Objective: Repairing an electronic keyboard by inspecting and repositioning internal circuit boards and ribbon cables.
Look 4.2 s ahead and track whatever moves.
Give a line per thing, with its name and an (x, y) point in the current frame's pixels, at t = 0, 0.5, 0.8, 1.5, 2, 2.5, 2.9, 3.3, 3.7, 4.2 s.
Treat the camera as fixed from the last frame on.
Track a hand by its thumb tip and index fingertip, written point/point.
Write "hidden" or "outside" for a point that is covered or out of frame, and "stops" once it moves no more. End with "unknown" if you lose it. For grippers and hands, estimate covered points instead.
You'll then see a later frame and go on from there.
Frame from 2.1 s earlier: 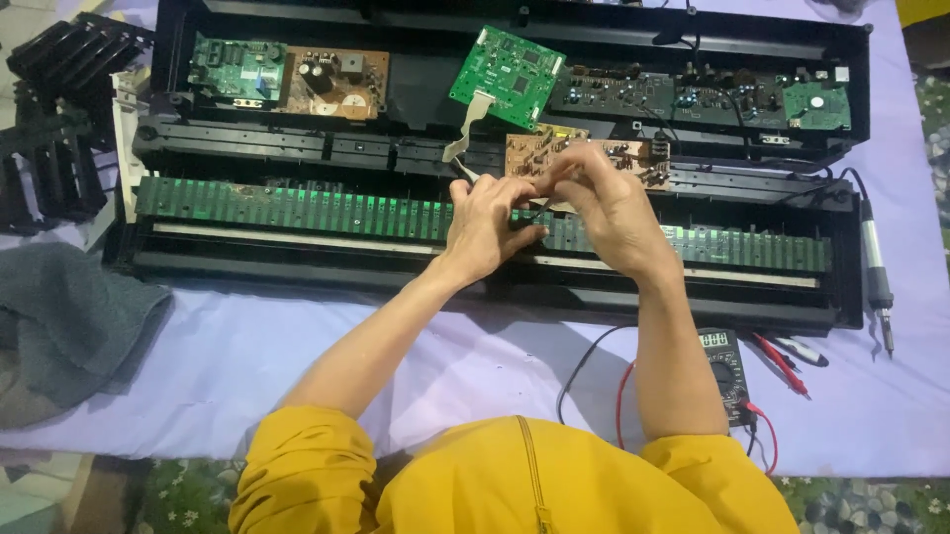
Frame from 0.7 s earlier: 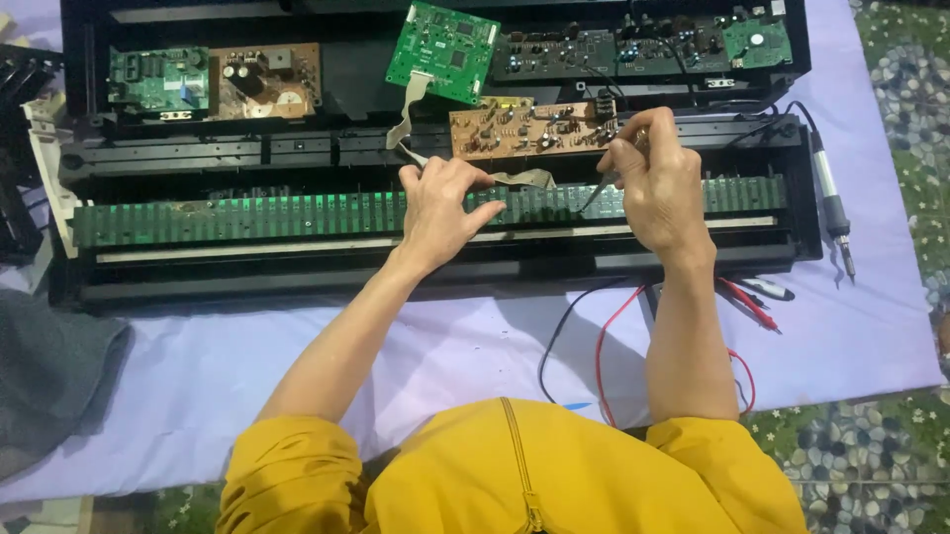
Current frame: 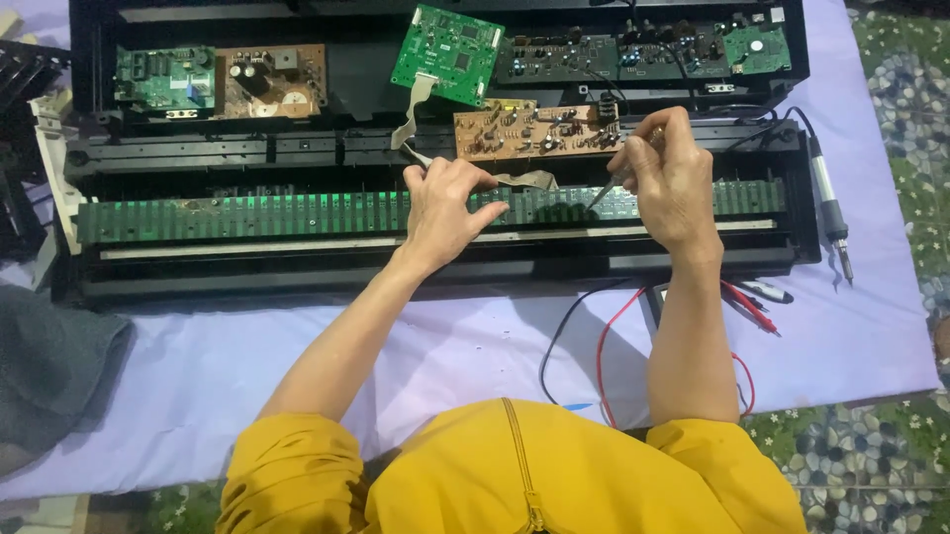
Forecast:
metal tweezers: (610, 184) (606, 192) (597, 202) hidden hidden (596, 199) hidden hidden hidden hidden
left hand: (503, 209)/(493, 185) (503, 209)/(493, 185) (504, 209)/(494, 182) (575, 222)/(568, 213) (582, 218)/(582, 213) (582, 218)/(580, 210) (582, 216)/(579, 210) (583, 219)/(571, 214) (570, 222)/(573, 186) (572, 227)/(566, 221)
right hand: (634, 133)/(632, 134) (661, 126)/(621, 145) (657, 126)/(622, 183) (584, 140)/(579, 192) (622, 111)/(594, 134) (636, 100)/(613, 119) (592, 117)/(579, 140) (586, 131)/(575, 184) (605, 110)/(581, 141) (592, 135)/(557, 178)

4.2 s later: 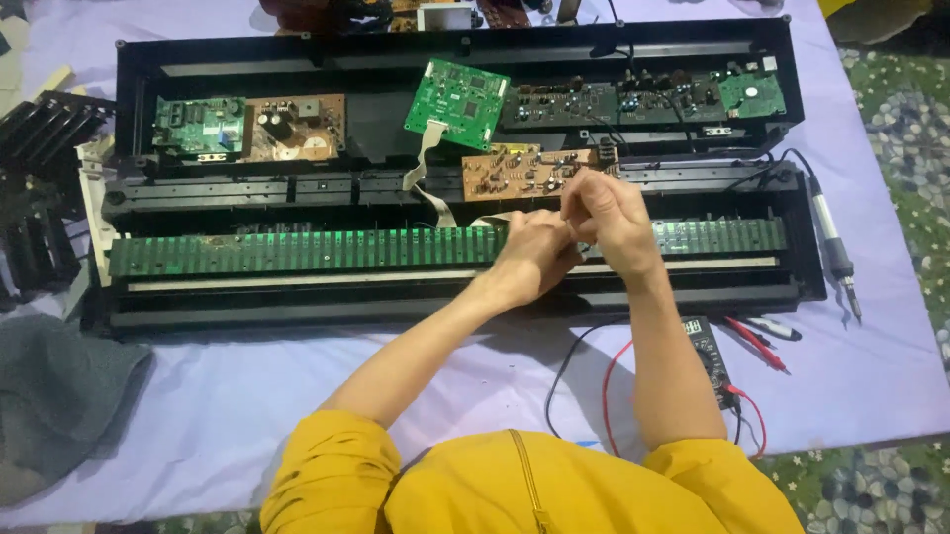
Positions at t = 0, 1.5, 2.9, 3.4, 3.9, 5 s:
metal tweezers: hidden hidden (636, 216) (619, 219) (622, 219) (604, 224)
left hand: (577, 259)/(572, 253) (588, 251)/(584, 243) stops
right hand: (591, 175)/(559, 214) (603, 186)/(590, 183) (655, 179)/(643, 182) (630, 186)/(627, 187) (629, 186)/(630, 187) (611, 194)/(614, 198)

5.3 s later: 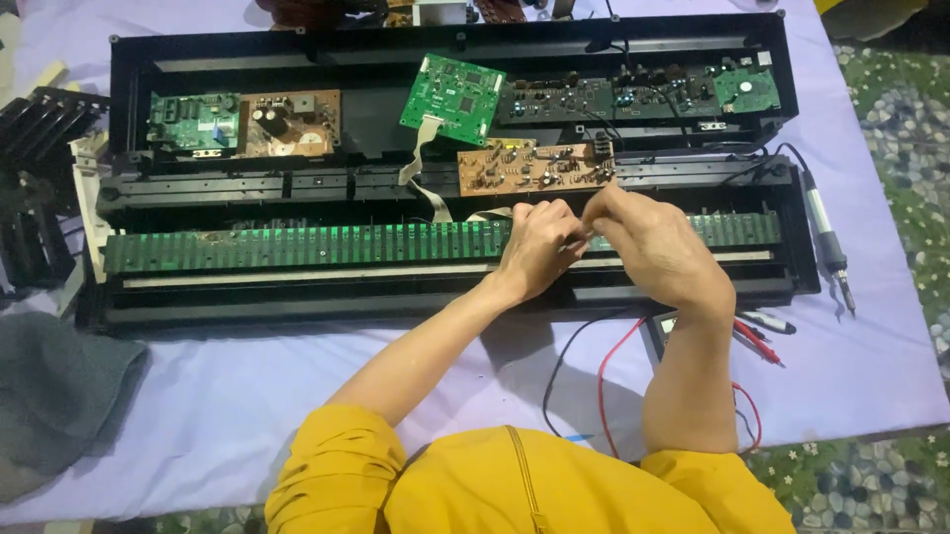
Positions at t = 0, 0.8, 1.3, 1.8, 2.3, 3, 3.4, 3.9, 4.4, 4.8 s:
metal tweezers: (585, 237) (594, 231) (600, 227) stops
right hand: (594, 220)/(590, 217) (618, 200)/(603, 182) (611, 206)/(598, 192) (615, 190)/(602, 193) (608, 211)/(603, 199) (612, 196)/(628, 199) (617, 219)/(598, 198) (610, 211)/(598, 198) (606, 212)/(603, 193) (598, 199)/(614, 197)

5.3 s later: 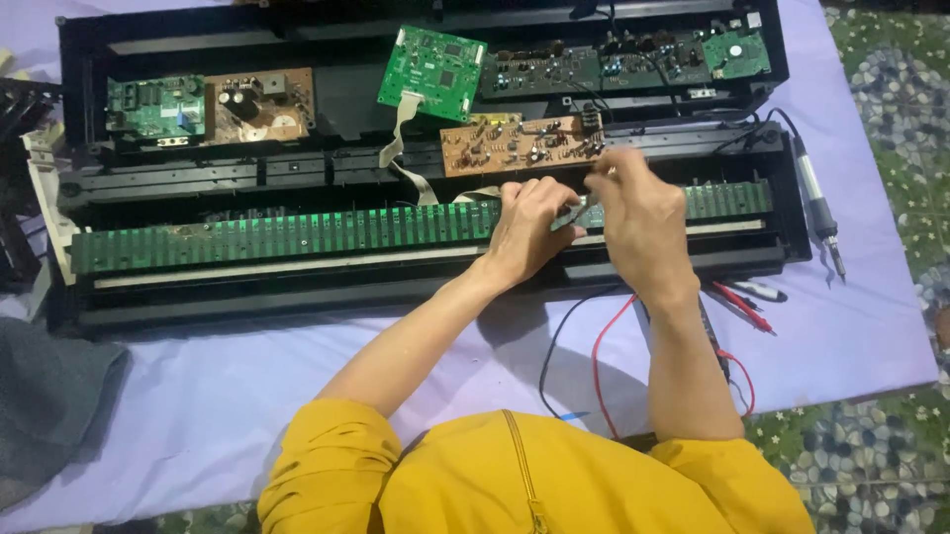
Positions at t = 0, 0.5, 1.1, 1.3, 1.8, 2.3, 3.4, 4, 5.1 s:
metal tweezers: (585, 206) (584, 206) (594, 204) (596, 206) (596, 205) (588, 210) (600, 192) (471, 182) (473, 188)
left hand: (579, 236)/(576, 205) (582, 243)/(576, 209) (578, 225)/(572, 219) (577, 227)/(569, 221) (581, 223)/(572, 220) (578, 223)/(570, 221) (528, 197)/(527, 171) (446, 208)/(439, 202) (460, 214)/(454, 206)
right hand: (590, 173)/(593, 168) (585, 181)/(570, 161) (601, 175)/(593, 170) (609, 174)/(598, 175) (618, 171)/(615, 176) (598, 187)/(592, 191) (623, 160)/(620, 161) (470, 138)/(472, 139) (478, 145)/(477, 147)

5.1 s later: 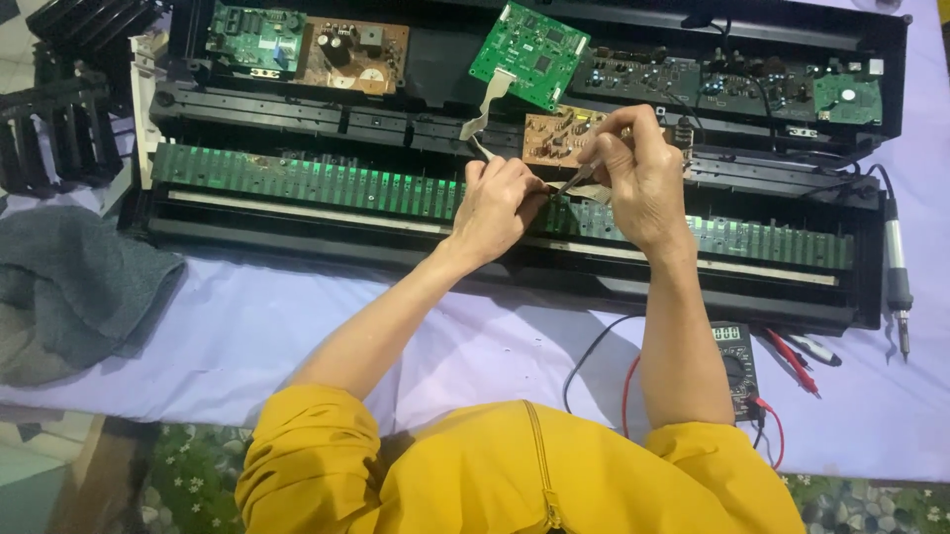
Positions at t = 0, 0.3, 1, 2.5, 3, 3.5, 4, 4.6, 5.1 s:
metal tweezers: (582, 174) (585, 174) (581, 173) (575, 175) (577, 176) (580, 176) (580, 174) (563, 182) (565, 186)
right hand: (601, 131)/(597, 133) (604, 132)/(600, 135) (591, 129)/(588, 128) (582, 135)/(579, 140) (581, 142)/(590, 146) (588, 136)/(598, 139) (589, 132)/(604, 138) (562, 133)/(575, 151) (610, 121)/(587, 140)

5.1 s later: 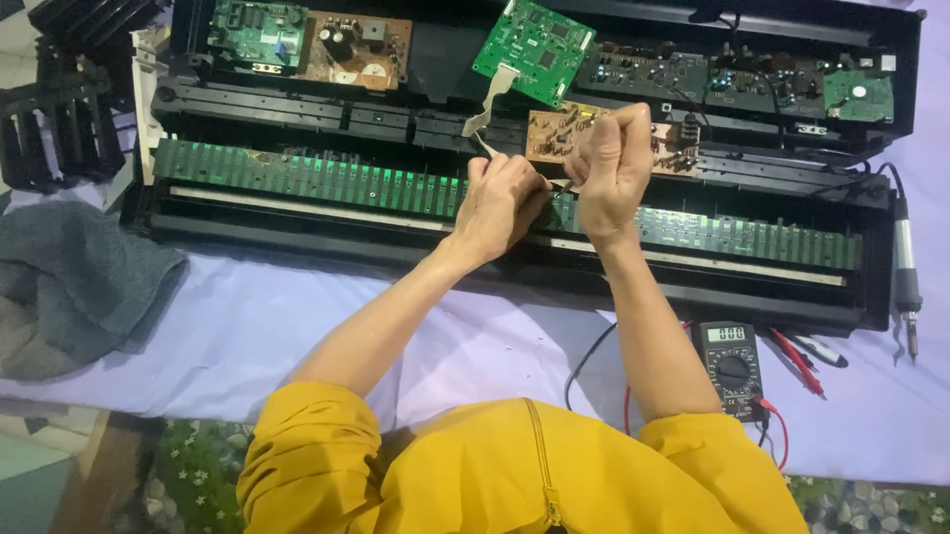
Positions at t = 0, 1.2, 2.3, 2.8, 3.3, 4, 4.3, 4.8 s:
metal tweezers: (570, 185) (569, 175) hidden hidden hidden (572, 165) (570, 169) (564, 170)
left hand: (550, 198)/(546, 190) (560, 196)/(558, 187) (563, 190)/(554, 185) (566, 190)/(557, 184) (570, 192)/(570, 179) (569, 189)/(568, 181) (579, 188)/(565, 180) (537, 203)/(546, 180)
right hand: (617, 120)/(593, 139) (574, 159)/(569, 151) (538, 148)/(549, 139) (548, 148)/(558, 130) (562, 154)/(549, 130) (571, 155)/(562, 125) (570, 140)/(571, 131) (566, 137)/(554, 123)

